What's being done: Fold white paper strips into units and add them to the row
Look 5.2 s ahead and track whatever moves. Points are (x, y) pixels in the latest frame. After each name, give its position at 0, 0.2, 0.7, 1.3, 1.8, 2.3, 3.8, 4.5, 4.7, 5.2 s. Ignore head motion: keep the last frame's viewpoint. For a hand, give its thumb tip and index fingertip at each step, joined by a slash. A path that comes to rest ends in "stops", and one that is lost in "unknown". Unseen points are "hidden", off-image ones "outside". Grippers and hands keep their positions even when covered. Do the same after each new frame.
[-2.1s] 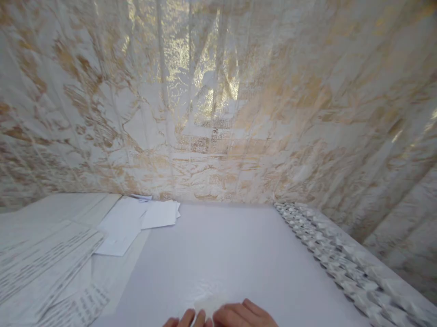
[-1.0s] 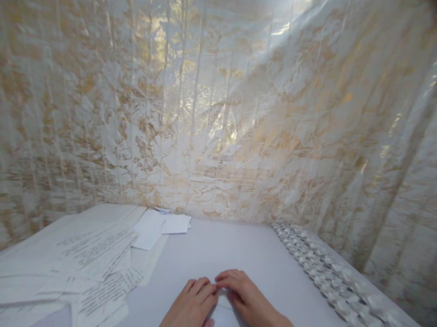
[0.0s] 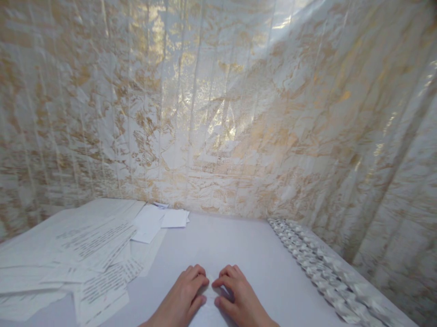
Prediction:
small folded white paper: (210, 285) (211, 285) (210, 289) (211, 293) (209, 294) (208, 290) (211, 292) (208, 291) (209, 297) (208, 290)
left hand: (199, 299)/(210, 294) (199, 295)/(210, 296) (204, 295)/(209, 297) (206, 294)/(210, 302) (203, 293)/(207, 297) (199, 292)/(204, 289) (196, 299)/(216, 282) (197, 306)/(206, 287) (199, 308)/(205, 303) (199, 286)/(200, 294)
right hand: (222, 302)/(211, 291) (222, 302)/(211, 290) (219, 303)/(210, 292) (218, 297)/(214, 299) (212, 296)/(211, 296) (215, 294)/(212, 290) (228, 289)/(217, 286) (226, 302)/(214, 296) (225, 302)/(214, 298) (217, 287)/(218, 292)

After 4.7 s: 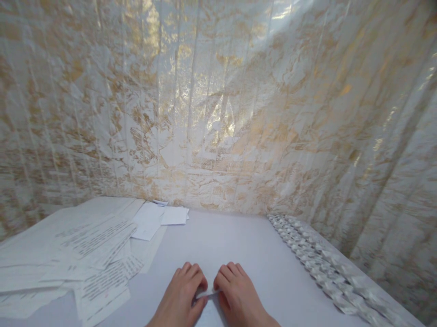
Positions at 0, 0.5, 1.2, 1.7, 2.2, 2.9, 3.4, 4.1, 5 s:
small folded white paper: (209, 292) (208, 285) (207, 283) (207, 282) (209, 281) (209, 283) (208, 284) (209, 286) (210, 280)
left hand: (199, 302)/(205, 297) (199, 281)/(200, 289) (197, 278)/(201, 284) (196, 282)/(203, 283) (198, 283)/(204, 287) (201, 286)/(204, 289) (203, 283)/(204, 283) (205, 284)/(204, 286) (217, 287)/(211, 278)
right hand: (225, 296)/(214, 292) (217, 282)/(218, 287) (215, 279)/(217, 282) (216, 279)/(214, 278) (211, 285)/(210, 279) (222, 289)/(210, 284) (217, 289)/(206, 285) (214, 290)/(206, 285) (219, 286)/(208, 281)

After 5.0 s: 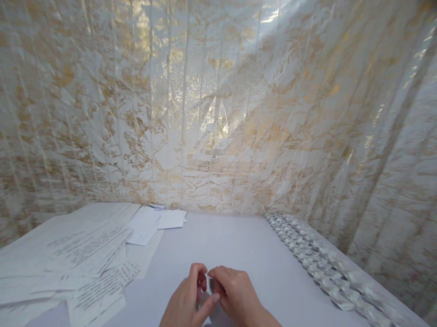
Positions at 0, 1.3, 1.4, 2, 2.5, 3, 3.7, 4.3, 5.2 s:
left hand: (214, 290)/(209, 281) (207, 285)/(205, 280) (207, 285)/(206, 280) (207, 277)/(201, 293) (205, 271)/(201, 293) (205, 271)/(201, 296) (204, 275)/(208, 285) (208, 282)/(208, 280) (206, 287)/(201, 293)
right hand: (217, 288)/(206, 284) (209, 276)/(208, 287) (209, 276)/(210, 289) (214, 280)/(209, 276) (211, 297)/(204, 294) (215, 292)/(212, 292) (217, 288)/(212, 287) (213, 285)/(210, 285) (209, 284)/(210, 277)

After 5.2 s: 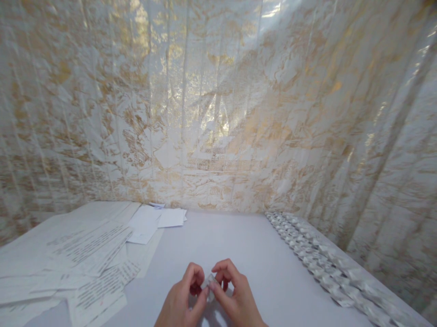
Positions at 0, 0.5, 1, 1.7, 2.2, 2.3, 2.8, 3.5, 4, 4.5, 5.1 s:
small folded white paper: (209, 282) (212, 286) (208, 281) (211, 287) (209, 280) (210, 278) (208, 272) (207, 277) (209, 277) (209, 286) (209, 289)
left hand: (207, 285)/(202, 291) (211, 285)/(205, 300) (210, 280)/(206, 290) (208, 280)/(201, 300) (207, 276)/(210, 276) (206, 275)/(209, 276) (207, 276)/(206, 277) (205, 280)/(209, 270) (207, 278)/(204, 287) (206, 277)/(200, 285) (206, 277)/(198, 285)
right hand: (209, 282)/(211, 275) (213, 287)/(210, 280) (213, 280)/(210, 271) (213, 276)/(212, 289) (213, 280)/(211, 283) (214, 279)/(211, 274) (213, 279)/(211, 277) (214, 284)/(211, 280) (214, 281)/(214, 285) (210, 278)/(218, 279) (214, 280)/(208, 272)

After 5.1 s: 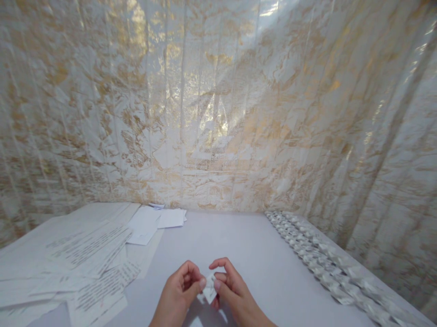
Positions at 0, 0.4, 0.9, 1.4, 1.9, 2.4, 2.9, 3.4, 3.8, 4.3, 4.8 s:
small folded white paper: (210, 289) (212, 278) (205, 283) (208, 287) (210, 289) (211, 287) (211, 284) (206, 276) (208, 281) (209, 283) (210, 285)
left hand: (207, 277)/(198, 285) (207, 279)/(206, 286) (206, 271)/(203, 289) (212, 277)/(209, 294) (213, 281)/(211, 297) (214, 284)/(210, 298) (214, 282)/(212, 294) (211, 282)/(210, 277) (210, 280)/(209, 285) (212, 280)/(210, 291) (211, 282)/(212, 291)
right hand: (214, 279)/(209, 272) (212, 280)/(219, 286) (215, 300)/(205, 282) (211, 284)/(214, 293) (212, 281)/(214, 283) (208, 283)/(210, 283) (210, 283)/(209, 281) (209, 280)/(207, 281) (207, 291)/(207, 281) stops

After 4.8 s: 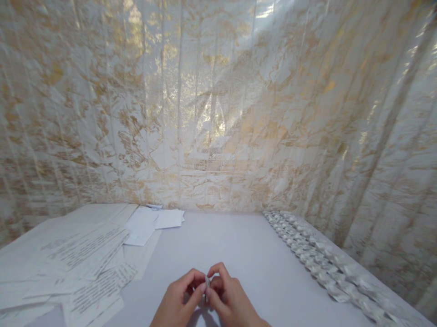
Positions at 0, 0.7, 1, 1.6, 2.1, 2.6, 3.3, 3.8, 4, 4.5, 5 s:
small folded white paper: (207, 285) (208, 282) (208, 284) (207, 286) (204, 285) (205, 288) (207, 282) (207, 287) (206, 289) (212, 277) (207, 287)
left hand: (208, 282)/(209, 291) (211, 286)/(207, 286) (210, 285)/(205, 289) (210, 287)/(205, 285) (208, 283)/(202, 282) (214, 290)/(207, 291) (211, 286)/(208, 284) (208, 281)/(201, 286) (208, 282)/(202, 278) (209, 283)/(204, 294) (205, 274)/(205, 293)
right hand: (202, 289)/(206, 282) (207, 284)/(208, 280) (209, 287)/(207, 282) (205, 288)/(206, 283) (210, 278)/(206, 284) (205, 284)/(209, 295) (205, 284)/(207, 285) (209, 282)/(211, 276) (209, 287)/(209, 276) (210, 277)/(214, 282) (217, 282)/(210, 290)

